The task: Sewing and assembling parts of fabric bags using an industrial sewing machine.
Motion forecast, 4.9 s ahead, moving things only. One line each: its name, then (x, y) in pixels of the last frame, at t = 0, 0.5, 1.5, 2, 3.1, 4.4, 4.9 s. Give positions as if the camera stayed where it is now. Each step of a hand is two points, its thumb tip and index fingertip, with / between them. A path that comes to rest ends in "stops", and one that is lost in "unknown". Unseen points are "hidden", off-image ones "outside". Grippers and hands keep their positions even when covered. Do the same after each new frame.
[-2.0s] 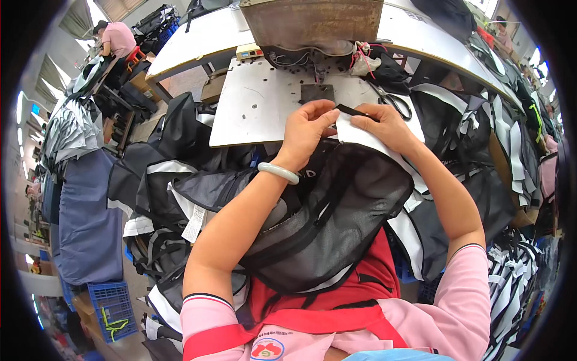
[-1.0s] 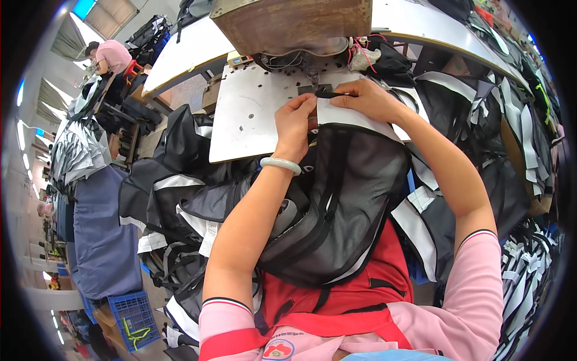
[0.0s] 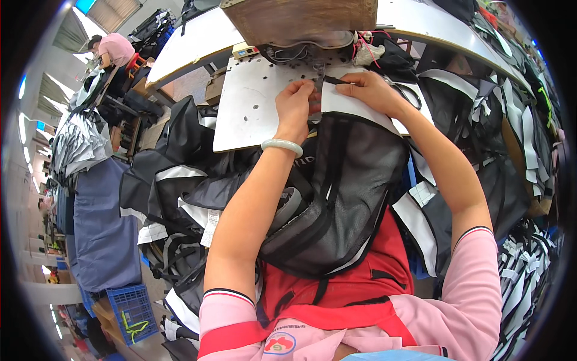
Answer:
black and white mesh bag panel: (338, 185) (327, 209) (309, 247) (332, 228) (330, 165) (326, 159) (330, 220)
left hand: (312, 81)/(314, 82) (244, 168)/(246, 150) (308, 232)/(312, 225) (333, 161)/(329, 156) (314, 93)/(309, 91) (313, 84)/(309, 81) (280, 138)/(283, 133)
right hand: (338, 89)/(340, 91) (396, 138)/(392, 137) (364, 231)/(347, 208) (364, 162)/(354, 155) (345, 94)/(342, 94) (349, 83)/(344, 82) (398, 143)/(388, 134)

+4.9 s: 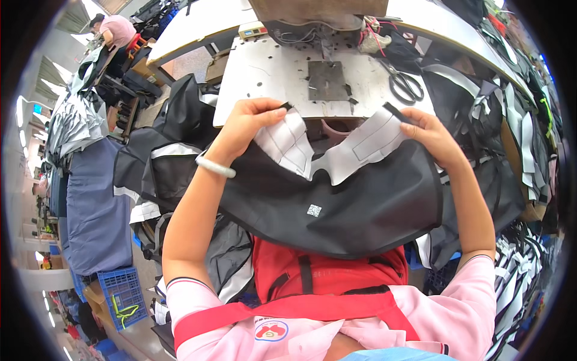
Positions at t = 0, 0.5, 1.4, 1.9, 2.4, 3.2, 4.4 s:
black and white mesh bag panel: (329, 199) (330, 198) (401, 222) (440, 202) (472, 224) (438, 162) (423, 139)
black and white mesh bag panel: (227, 257) (227, 257) (227, 257) (221, 286) (299, 264) (252, 213) (259, 189)
left hand: (283, 113)/(286, 109) (408, 199)/(405, 196) (265, 218)/(266, 214) (338, 264)/(334, 258) (477, 243)/(450, 253) (316, 116)/(324, 108) (314, 69)/(314, 69)
right hand: (399, 126)/(389, 118) (457, 184)/(460, 150) (520, 136)/(518, 123) (553, 149)/(551, 144) unknown

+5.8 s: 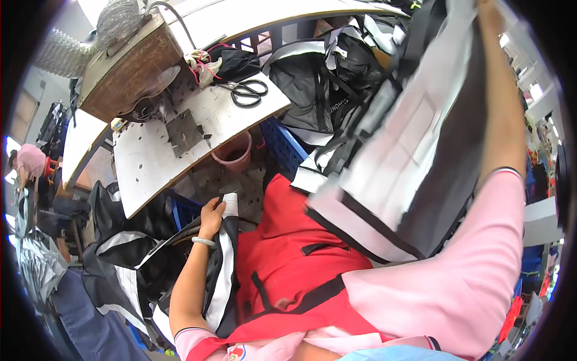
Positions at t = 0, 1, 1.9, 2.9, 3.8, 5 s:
black and white mesh bag panel: (406, 158) (401, 158) (385, 126) (361, 112) (355, 159) (370, 148)
black and white mesh bag panel: (198, 266) (207, 269) (186, 219) stops
left hand: (224, 203)/(224, 199) (230, 206)/(226, 201) (382, 187)/(391, 157) (299, 140)/(299, 128) (296, 144)/(300, 133) (306, 149)/(303, 144)

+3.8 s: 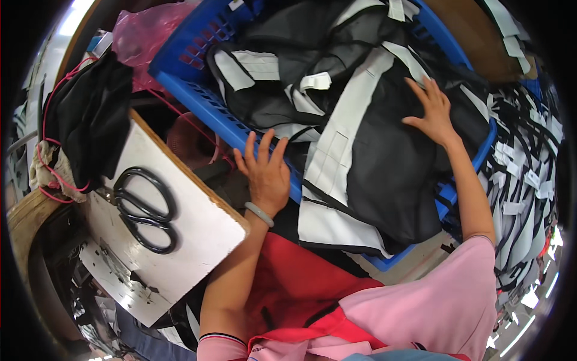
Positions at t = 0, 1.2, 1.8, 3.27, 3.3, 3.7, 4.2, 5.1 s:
black and white mesh bag panel: (383, 162) (408, 144) (352, 316) stops
black and white mesh bag panel: (197, 333) (197, 333) (197, 333) (242, 356) (242, 356) (237, 352) (216, 318) (206, 290)
left hand: (282, 165)/(285, 142) (302, 163)/(294, 149) (305, 326)/(306, 319) outside outside outside (140, 327)/(137, 317) (113, 286)/(110, 273)
right hand: (407, 119)/(407, 81) (346, 169)/(337, 155) (289, 240)/(276, 231) outside outside outside/(190, 358) (153, 329)/(149, 307) (121, 292)/(120, 268)

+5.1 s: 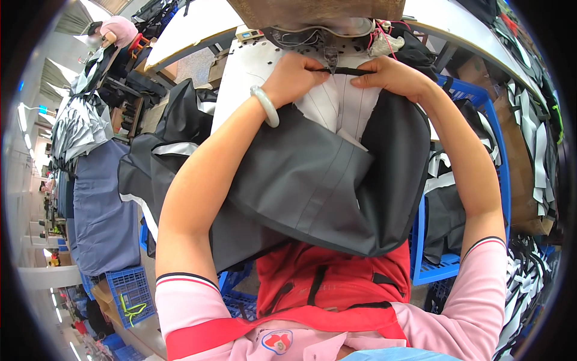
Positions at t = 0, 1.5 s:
black and white mesh bag panel: (320, 176) (341, 237)
left hand: (325, 76)/(321, 74) (245, 196)/(248, 191)
right hand: (354, 84)/(352, 83) (373, 248)/(366, 230)

